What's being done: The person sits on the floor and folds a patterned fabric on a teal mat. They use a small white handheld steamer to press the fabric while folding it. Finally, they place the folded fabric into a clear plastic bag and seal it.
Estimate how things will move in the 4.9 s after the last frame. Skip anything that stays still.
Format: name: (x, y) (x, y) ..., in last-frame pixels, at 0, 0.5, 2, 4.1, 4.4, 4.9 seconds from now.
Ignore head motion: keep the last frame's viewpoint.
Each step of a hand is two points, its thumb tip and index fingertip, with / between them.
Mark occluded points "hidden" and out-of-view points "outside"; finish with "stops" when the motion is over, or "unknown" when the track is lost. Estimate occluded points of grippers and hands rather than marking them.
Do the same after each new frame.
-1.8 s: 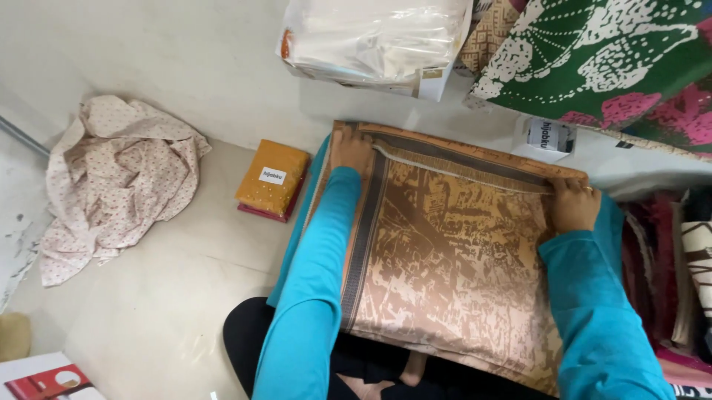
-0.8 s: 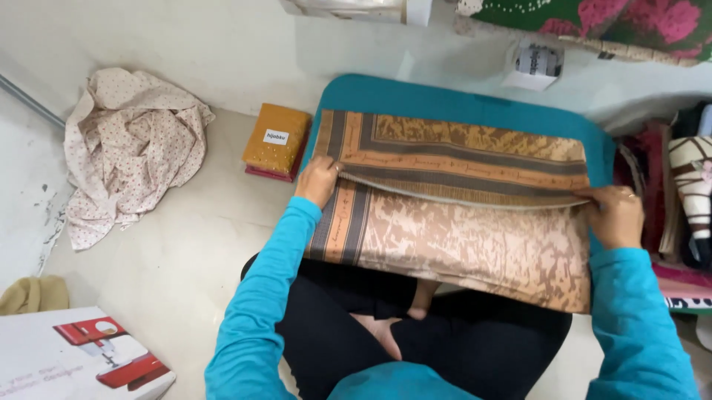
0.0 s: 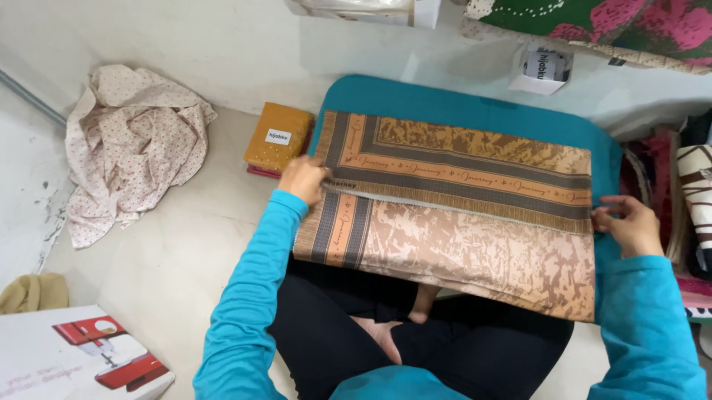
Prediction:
white lint roller with grey handle: hidden hidden hidden (635, 98) (401, 166) (367, 137)
left hand: (315, 180)/(328, 174) (336, 116)/(327, 121) (415, 151)/(412, 129) (352, 170)/(331, 150) stops
right hand: (597, 213)/(602, 202) (584, 165)/(594, 165) (494, 154)/(501, 131) (630, 183)/(658, 149) (428, 194)/(423, 169) (386, 157)/(388, 141)

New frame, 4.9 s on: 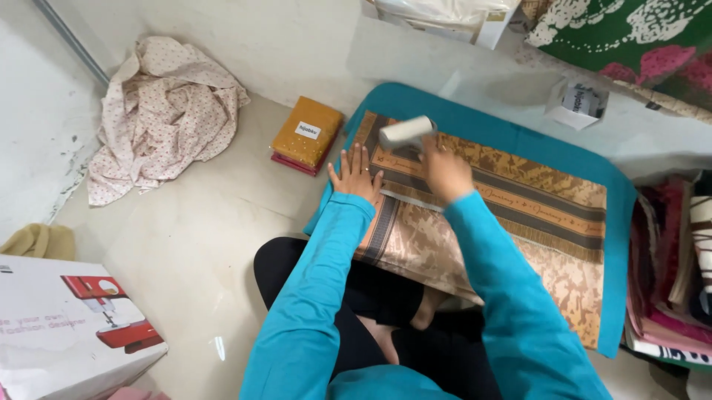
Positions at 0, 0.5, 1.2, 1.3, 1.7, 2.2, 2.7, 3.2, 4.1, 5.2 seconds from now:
white lint roller with grey handle: (408, 136) (452, 186) (483, 195) (498, 184) (510, 156) (554, 170) (571, 217) (620, 175) (636, 189) outside
right hand: (424, 158)/(427, 143) (464, 215)/(469, 195) (489, 227)/(496, 206) (500, 210)/(509, 196) (504, 184)/(518, 170) (543, 201)/(557, 187) (556, 258)/(573, 238) (593, 204)/(617, 190) (610, 218)/(632, 207) outside

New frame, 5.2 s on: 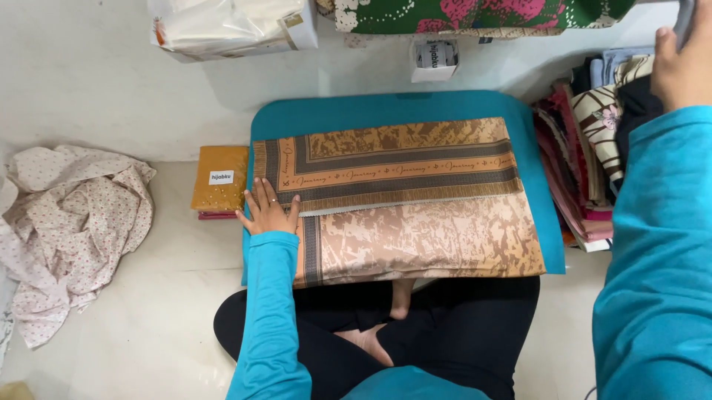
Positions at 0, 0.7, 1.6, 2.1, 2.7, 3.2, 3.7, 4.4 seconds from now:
brown and gold patterned scarf: (392, 202) (391, 204) (397, 203) (402, 207) (402, 204) (400, 205) (402, 193) (394, 173)
white lint roller with grey handle: (685, 16) (667, 73) (667, 73) hidden hidden hidden hidden hidden
left hand: (296, 198)/(263, 181) (296, 198)/(266, 179) (313, 210)/(290, 180) (265, 267)/(240, 253) (278, 296)/(276, 291) (267, 314)/(264, 284) (254, 274)/(252, 268) (249, 154)/(248, 153)
right hand: (670, 29)/outside (508, 163)/(514, 161) (518, 170)/(527, 161) (533, 209)/(547, 193) (538, 271)/(552, 265) (554, 261)/(556, 254) (566, 244)/(571, 238) (498, 125)/(502, 126)

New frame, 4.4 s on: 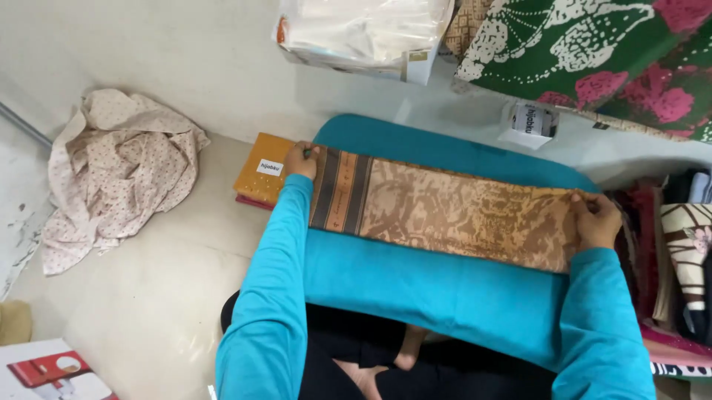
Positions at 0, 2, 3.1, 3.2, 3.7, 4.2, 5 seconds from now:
brown and gold patterned scarf: (445, 209) (493, 244) (446, 262) (445, 260) (451, 259) (451, 267) (451, 267)
left hand: (314, 151)/(313, 149) (319, 206)/(336, 201) (334, 201)/(325, 197) (352, 221)/(347, 199) (383, 286)/(377, 251) (403, 238)/(408, 214) (407, 242)/(400, 211)
right hand: (575, 197)/(580, 200) (708, 276)/(709, 264) (589, 250)/(588, 258) (576, 260)/(583, 266) (582, 284)/(588, 297) (406, 241)/(412, 214) (464, 249)/(478, 223)

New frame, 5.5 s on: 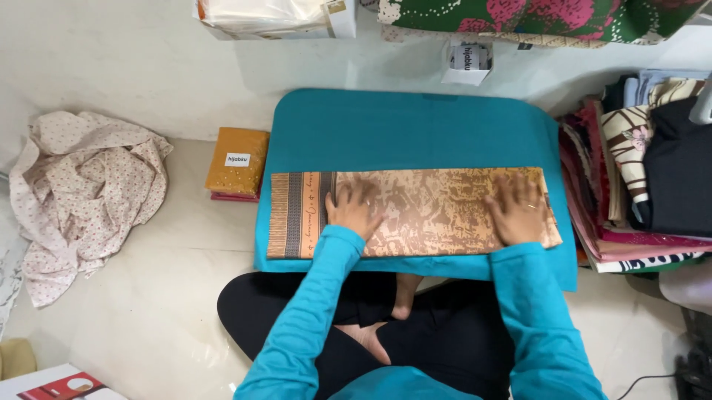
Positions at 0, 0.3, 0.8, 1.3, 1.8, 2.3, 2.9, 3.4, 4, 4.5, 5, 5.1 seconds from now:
left hand: (382, 213)/(370, 194) (349, 172)/(347, 167) (330, 173)/(314, 170) (288, 218)/(273, 209) (284, 239)/(271, 225) (309, 214)/(288, 179) (401, 207)/(394, 175) (384, 187)/(379, 179) (344, 178)/(336, 174) (296, 195)/(283, 184) (286, 240)/(275, 228) (285, 242)/(272, 228)
right hand: (485, 201)/(498, 177) (536, 219)/(546, 205) (553, 225)/(562, 230) (552, 221)/(562, 225) (555, 227)/(562, 235) (533, 216)/(548, 202) (502, 197)/(519, 180) (685, 135)/(682, 127) (521, 195)/(529, 184) (543, 201)/(547, 206) (551, 223)/(564, 235) (551, 223)/(563, 237)

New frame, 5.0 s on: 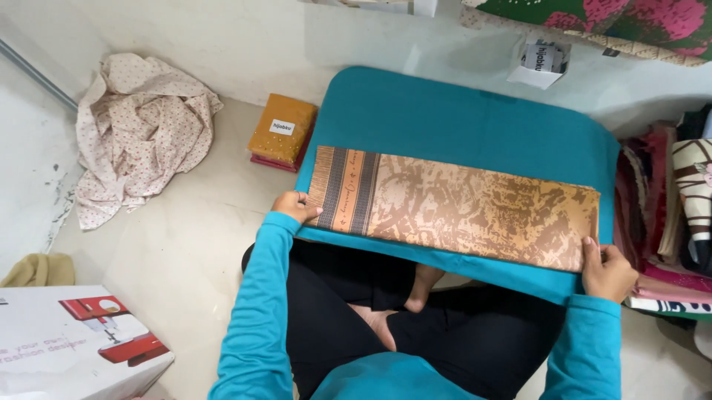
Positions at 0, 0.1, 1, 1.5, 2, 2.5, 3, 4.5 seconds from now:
left hand: (316, 212)/(306, 199) (315, 213)/(304, 198) (327, 202)/(310, 174) (426, 188)/(428, 167) (415, 178)/(415, 156) (388, 160)/(380, 153) (325, 169)/(314, 172) (423, 202)/(416, 168)
right hand: (588, 236)/(599, 251) (588, 237)/(598, 253) (591, 240)/(605, 246) (459, 204)/(462, 179) (583, 206)/(589, 197) (593, 194)/(591, 193) (589, 184)/(598, 176) outside

